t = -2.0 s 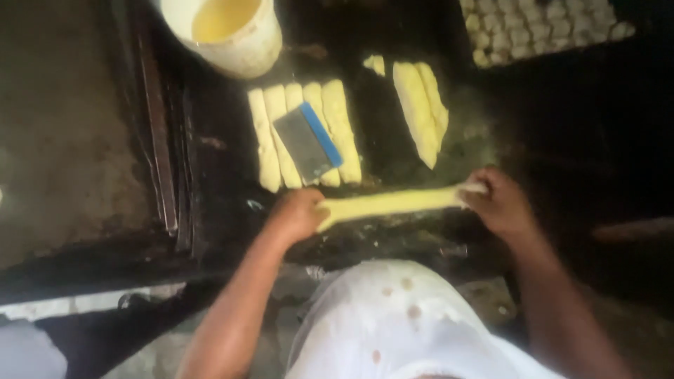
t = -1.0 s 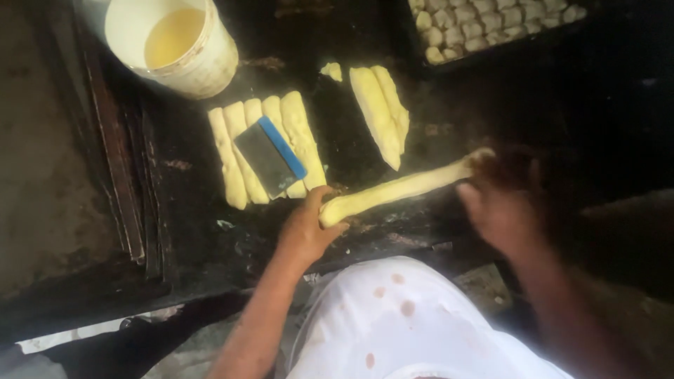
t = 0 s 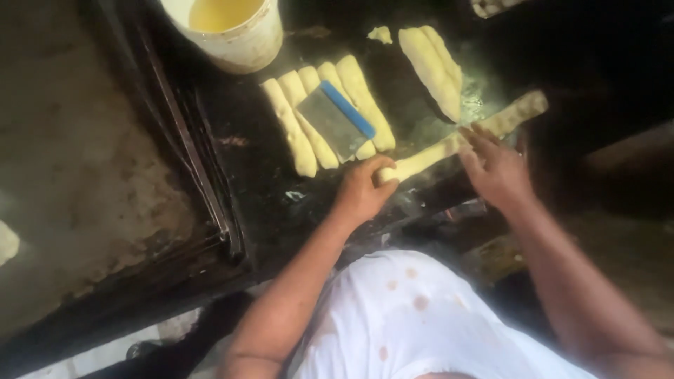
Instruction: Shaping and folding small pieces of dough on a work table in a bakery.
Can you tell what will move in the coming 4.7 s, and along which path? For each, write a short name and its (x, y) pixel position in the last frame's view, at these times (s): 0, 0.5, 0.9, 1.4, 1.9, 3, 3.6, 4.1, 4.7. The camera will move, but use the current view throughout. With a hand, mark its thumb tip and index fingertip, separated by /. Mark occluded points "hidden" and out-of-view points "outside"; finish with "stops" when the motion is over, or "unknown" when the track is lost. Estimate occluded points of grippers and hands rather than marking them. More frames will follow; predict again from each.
long dough strip: (459, 140) (464, 129) (456, 130) (446, 139) (443, 136) hidden hidden hidden hidden
blue-handled dough scraper: (336, 120) (336, 120) (336, 120) (336, 120) (333, 111) (458, 130) (485, 116) (594, 65) (365, 102)
left hand: (398, 179)/(394, 163) (396, 171)/(391, 161) (386, 174)/(380, 164) (356, 197)/(351, 180) (353, 208)/(351, 190) (337, 206)/(332, 190) (342, 193)/(336, 178) (341, 192)/(334, 176) (331, 205)/(323, 191)
right hand: (463, 150)/(462, 128) (438, 158)/(440, 132) (394, 190)/(392, 161) (378, 205)/(370, 180) (357, 115)/(359, 90) (455, 134)/(466, 122) (500, 108)/(510, 101) (595, 68)/(608, 63) (420, 83)/(418, 74)

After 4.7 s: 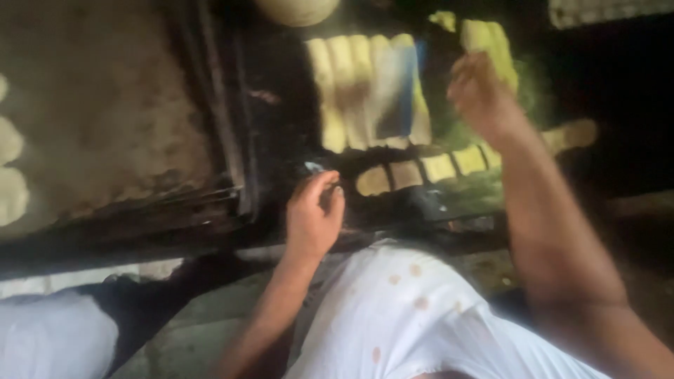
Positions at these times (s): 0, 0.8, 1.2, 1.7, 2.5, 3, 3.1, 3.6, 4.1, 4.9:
blue-handled dough scraper: (396, 93) (378, 101) stops
small square dough piece: (373, 181) (346, 184) (351, 177) (373, 187) (441, 191) (475, 175) (464, 189) (415, 161) (407, 147) (432, 119)
small dough scrap: (443, 20) (443, 20) (443, 20) (443, 20) (443, 20) (443, 20) (443, 20) (443, 20) (420, 57) (485, 146)
left hand: (336, 188)/(332, 173) (344, 189)/(347, 184) (352, 190)/(345, 178) (368, 197)/(367, 184) (426, 190)/(426, 180) (463, 191)/(452, 168) (456, 198)/(448, 193) (412, 171)/(409, 158) (405, 158)/(398, 145) (432, 124)/(422, 112)
right hand: (456, 87)/(456, 78) (395, 191)/(392, 183) (462, 203)/(461, 189) (522, 163)/(519, 152) (442, 208)/(444, 195) (459, 176)/(455, 169) (449, 176)/(450, 166) (437, 139)/(435, 135) (419, 66)/(422, 60) (467, 157)/(469, 158)

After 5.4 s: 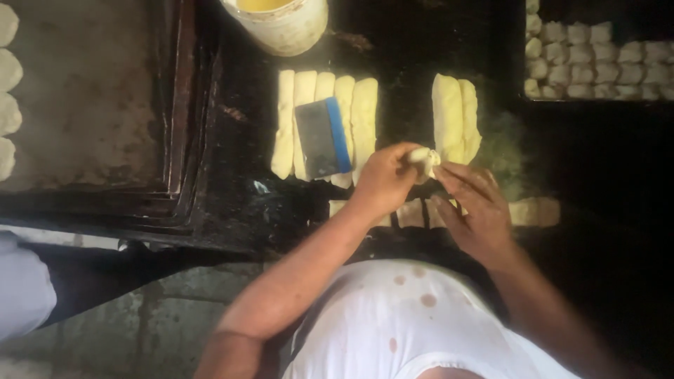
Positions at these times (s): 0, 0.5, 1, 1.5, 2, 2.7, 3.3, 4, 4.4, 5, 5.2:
small square dough piece: (423, 161) (426, 169) (413, 179) (422, 197) (504, 168) (623, 4) (633, 5) (627, 13) hidden hidden hidden
small square dough piece: (337, 208) (337, 208) (337, 208) (337, 208) (337, 208) (337, 208) (337, 208) (337, 208) (348, 203) (355, 214) (337, 216)
left hand: (415, 169)/(426, 152) (420, 178)/(424, 160) (417, 182)/(417, 172) (408, 197)/(406, 151) (393, 190)/(389, 163) (415, 164)/(417, 148) (406, 160)/(408, 147) (409, 164)/(409, 143) (340, 191)/(338, 182) (352, 223)/(344, 213) (332, 219)/(323, 200)
right hand: (436, 198)/(437, 169) (431, 195)/(435, 169) (415, 205)/(415, 196) (429, 204)/(427, 187) (523, 163)/(524, 159) outside outside outside (558, 122)/(550, 125) (385, 185)/(387, 175) (383, 189)/(384, 182)

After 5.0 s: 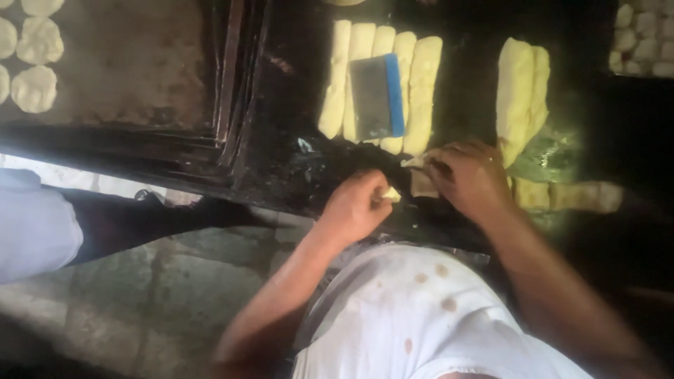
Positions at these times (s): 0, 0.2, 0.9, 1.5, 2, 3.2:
small square dough piece: (389, 195) (372, 194) (393, 185) (384, 183) (417, 188) (557, 162)
left hand: (386, 203)/(380, 192) (365, 196)/(358, 176) (372, 192)/(350, 134) (363, 183)/(369, 169) (389, 202)/(387, 181) (455, 190)/(462, 171)
right hand: (427, 169)/(430, 159) (423, 173)/(425, 166) (381, 181)/(379, 170) (376, 205)/(376, 192) (412, 192)/(413, 180) (571, 164)/(574, 161)

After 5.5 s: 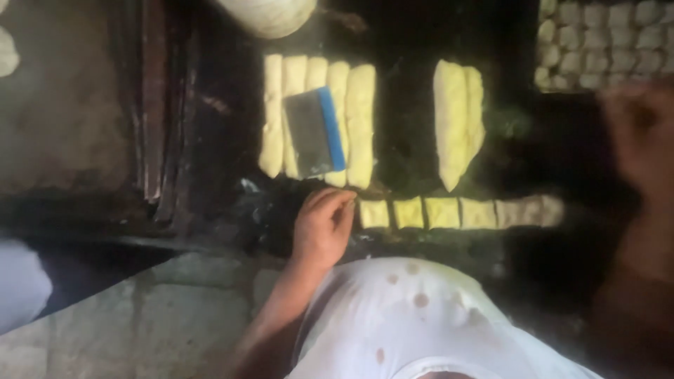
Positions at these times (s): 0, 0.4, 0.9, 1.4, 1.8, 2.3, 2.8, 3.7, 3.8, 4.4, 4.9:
small square dough piece: (374, 214) (359, 252) (350, 254) (356, 256) (360, 253) (368, 277) (309, 300) (301, 288) (291, 307) (303, 274) (309, 260)
left hand: (348, 203)/(348, 193) (365, 223)/(364, 213) (356, 225)/(351, 216) (363, 226)/(357, 215) (368, 222)/(362, 213) (389, 241)/(382, 189) (362, 226)/(377, 212) (359, 243)/(358, 207) (363, 243)/(365, 221) (352, 216)/(359, 203) (347, 208)/(350, 194)
right hand: (616, 114)/(619, 106) (483, 187)/(482, 177) (462, 165)/(466, 146) (468, 148)/(469, 142) (506, 249)/(487, 243) (399, 219)/(413, 202) (372, 238)/(365, 233) (378, 214)/(383, 204) (365, 225)/(368, 220) (353, 263)/(356, 262) (373, 253)/(376, 216)

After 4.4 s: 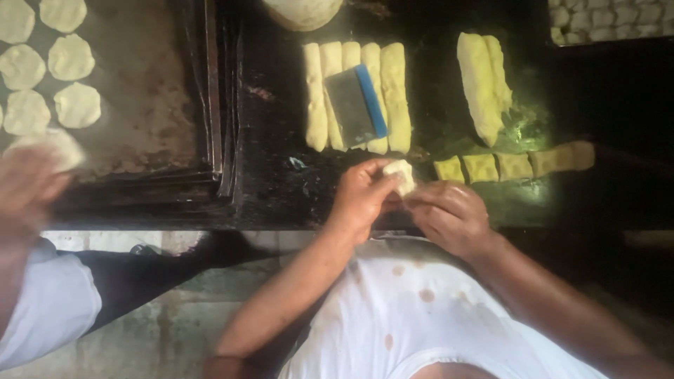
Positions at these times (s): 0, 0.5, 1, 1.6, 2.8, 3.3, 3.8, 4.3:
small square dough piece: (399, 176) (393, 173) (421, 179) (553, 120) hidden hidden hidden hidden
left hand: (401, 177)/(404, 167) (394, 173)/(394, 161) (409, 179)/(413, 167) (445, 158)/(445, 141) (420, 138)/(422, 129) (428, 147)/(427, 136) (392, 175)/(391, 164) (411, 189)/(409, 178)
right hand: (411, 211)/(416, 207) (422, 211)/(422, 175) (437, 186)/(437, 176) (576, 117)/(576, 111) unknown

